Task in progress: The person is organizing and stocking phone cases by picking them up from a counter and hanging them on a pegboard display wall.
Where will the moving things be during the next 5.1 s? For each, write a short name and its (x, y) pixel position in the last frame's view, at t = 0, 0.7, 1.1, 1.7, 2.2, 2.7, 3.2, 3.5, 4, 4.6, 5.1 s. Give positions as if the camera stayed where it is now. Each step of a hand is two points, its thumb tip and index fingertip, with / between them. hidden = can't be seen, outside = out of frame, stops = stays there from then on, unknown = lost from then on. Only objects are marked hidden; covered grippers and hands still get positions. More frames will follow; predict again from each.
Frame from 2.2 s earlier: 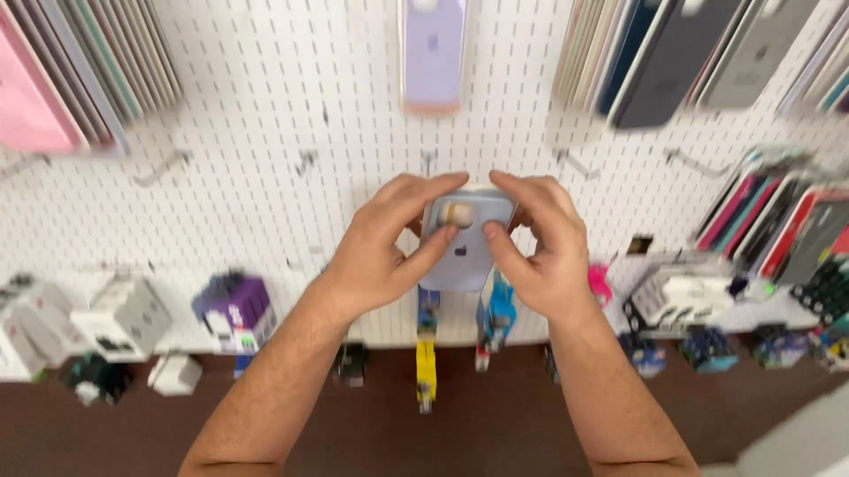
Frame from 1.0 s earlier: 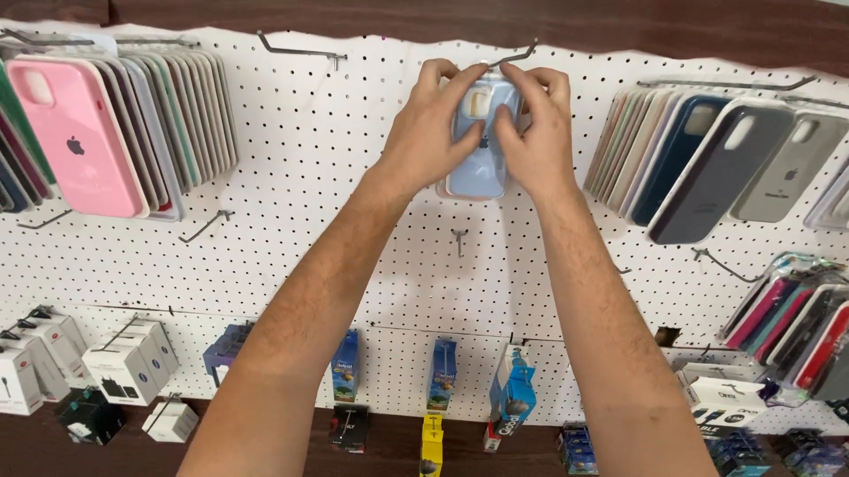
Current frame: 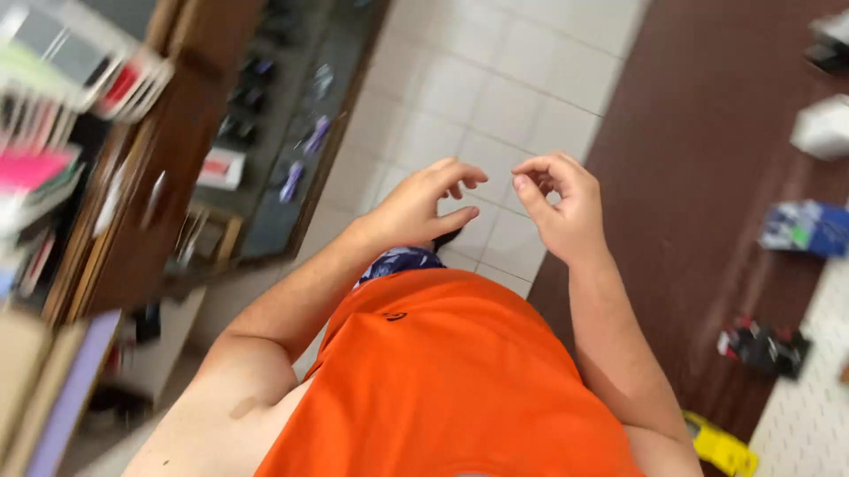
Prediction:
left hand: (472, 213)/(481, 180) (208, 109)/(196, 84) (116, 60)/(112, 53) (349, 12)/(343, 9) (444, 132)/(445, 122) (481, 197)/(495, 190) (508, 325)/(546, 342) outside outside outside outside
right hand: (516, 177)/(514, 171) (241, 77)/(238, 74) (232, 62)/(229, 61) (442, 91)/(437, 85) (450, 146)/(454, 141) (503, 207)/(507, 202) (510, 434)/(525, 435) outside outside outside outside

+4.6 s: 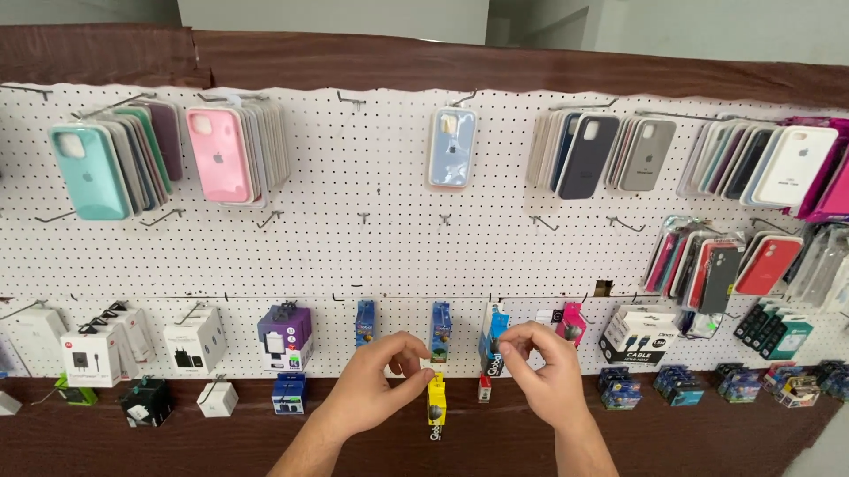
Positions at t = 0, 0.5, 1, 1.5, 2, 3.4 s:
left hand: (430, 372)/(429, 363) (431, 336)/(429, 319) (436, 245)/(429, 226) (441, 195)/(423, 170) (443, 159)/(420, 149) outside
right hand: (505, 345)/(499, 344) (487, 309)/(484, 305) (465, 249)/(477, 230) (448, 206)/(461, 180) (453, 175)/(474, 154) outside

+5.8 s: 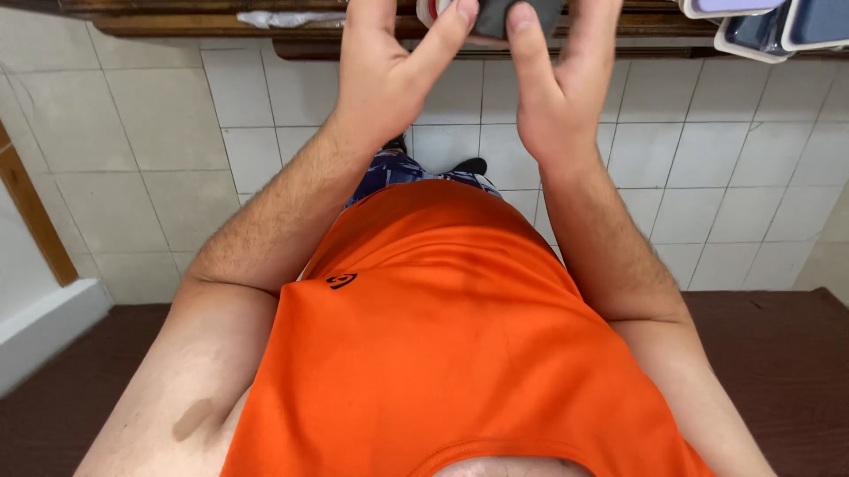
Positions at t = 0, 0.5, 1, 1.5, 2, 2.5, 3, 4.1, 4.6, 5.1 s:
black silicone phone case: (511, 11) (496, 62) (500, 144) (533, 233) (516, 236) (466, 203) (455, 215) (450, 216) stops
left hand: (467, 1)/(447, 6) (447, 77)/(457, 60) (466, 156)/(472, 149) (508, 226)/(512, 218) (492, 227)/(493, 216) (448, 186)/(433, 189) (431, 193)/(430, 188) (418, 185)/(428, 195) (417, 182)/(427, 192) (418, 182)/(415, 195)

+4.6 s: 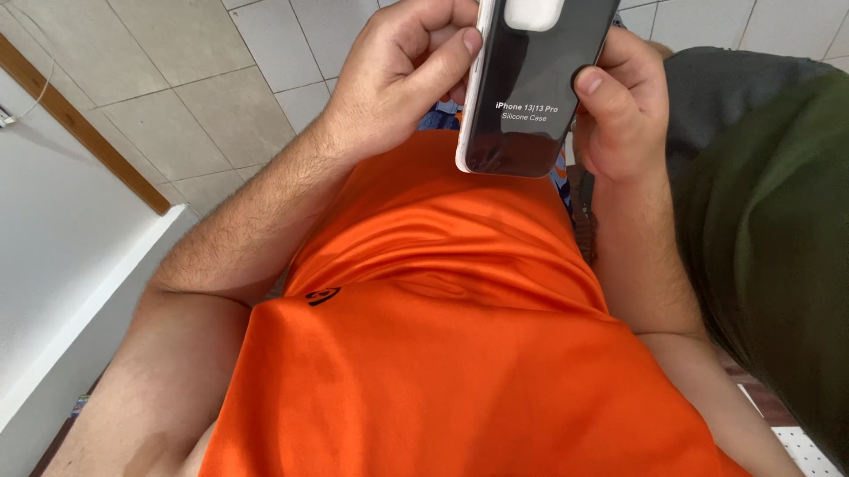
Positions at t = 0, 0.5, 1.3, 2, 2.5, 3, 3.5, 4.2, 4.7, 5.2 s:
black silicone phone case: (531, 77) (529, 74) (523, 64) outside outside outside outside (241, 336) (316, 389) (325, 376)
left hand: (476, 31)/(495, 46) (477, 30)/(475, 57) (464, 8)/(484, 25) (516, 6)/outside outside outside outside (291, 373)/(290, 353) (348, 408)/(326, 436) (347, 372)/(342, 426)
right hand: (585, 71)/(560, 57) (586, 68)/(561, 54) (575, 58)/(547, 47) (586, 23)/outside outside outside unknown

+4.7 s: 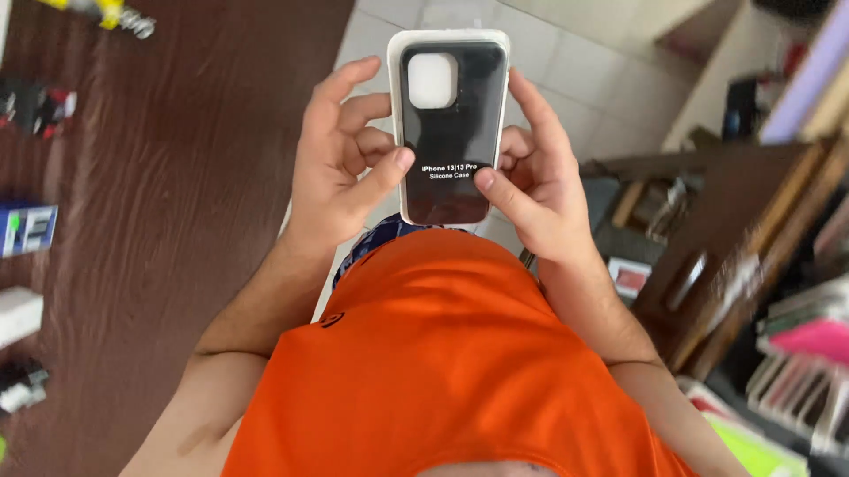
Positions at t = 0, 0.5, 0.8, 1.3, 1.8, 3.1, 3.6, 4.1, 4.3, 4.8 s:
black silicone phone case: (450, 129) (395, 55) (434, 23) (443, 39) outside hidden hidden hidden hidden hidden
left hand: (412, 150)/(376, 66) (395, 103)/outside (435, 56)/outside (442, 63)/(349, 17) (187, 6)/outside unknown
right hand: (484, 164)/(517, 71) (436, 84)/outside (475, 37)/outside (440, 19)/outside outside unknown

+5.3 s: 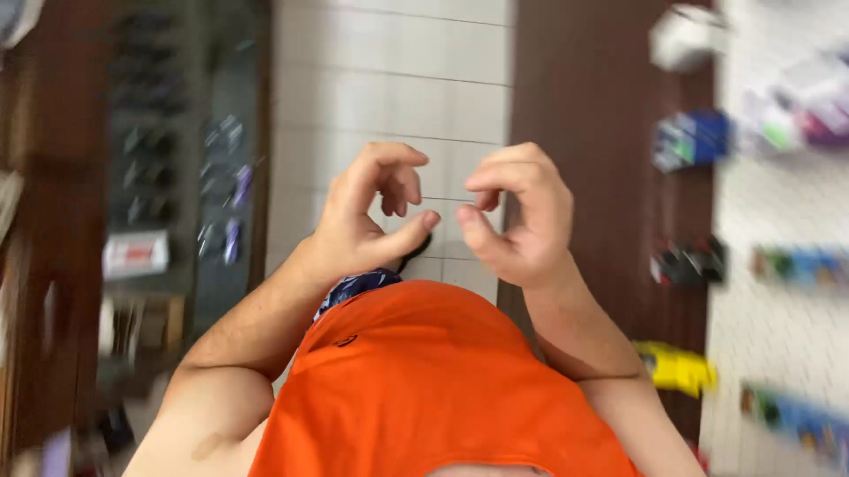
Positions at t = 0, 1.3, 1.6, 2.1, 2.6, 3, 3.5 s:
left hand: (433, 215)/(420, 159) outside outside outside outside outside outside
right hand: (456, 205)/(468, 185) outside outside outside outside outside outside

